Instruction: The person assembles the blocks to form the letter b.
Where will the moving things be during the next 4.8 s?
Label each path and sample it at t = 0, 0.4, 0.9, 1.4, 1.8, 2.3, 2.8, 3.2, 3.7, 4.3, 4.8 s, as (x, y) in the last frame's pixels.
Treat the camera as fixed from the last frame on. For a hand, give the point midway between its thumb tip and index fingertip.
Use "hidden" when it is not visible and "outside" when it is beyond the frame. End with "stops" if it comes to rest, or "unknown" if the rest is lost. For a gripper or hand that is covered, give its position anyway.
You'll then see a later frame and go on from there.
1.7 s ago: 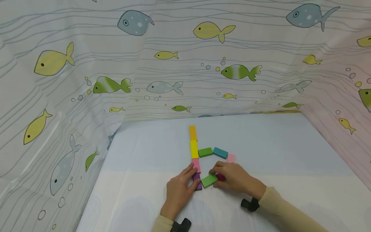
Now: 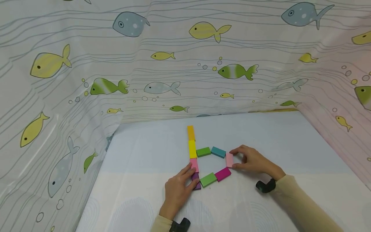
teal block: (219, 152) (219, 152) (219, 152) (219, 152) (215, 150) (215, 149) (214, 147) (214, 146) (214, 145) (214, 145) (217, 148)
right hand: (229, 162) (229, 163) (229, 162) (222, 150) (206, 153) (206, 153) (206, 151) (206, 149) (206, 149) (206, 147) (231, 158)

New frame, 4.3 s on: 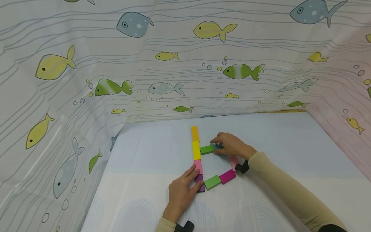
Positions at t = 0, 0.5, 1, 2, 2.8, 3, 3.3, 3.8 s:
right hand: (210, 148) (236, 160) (234, 163) (230, 180) (231, 175) (233, 171) (250, 157) (259, 150)

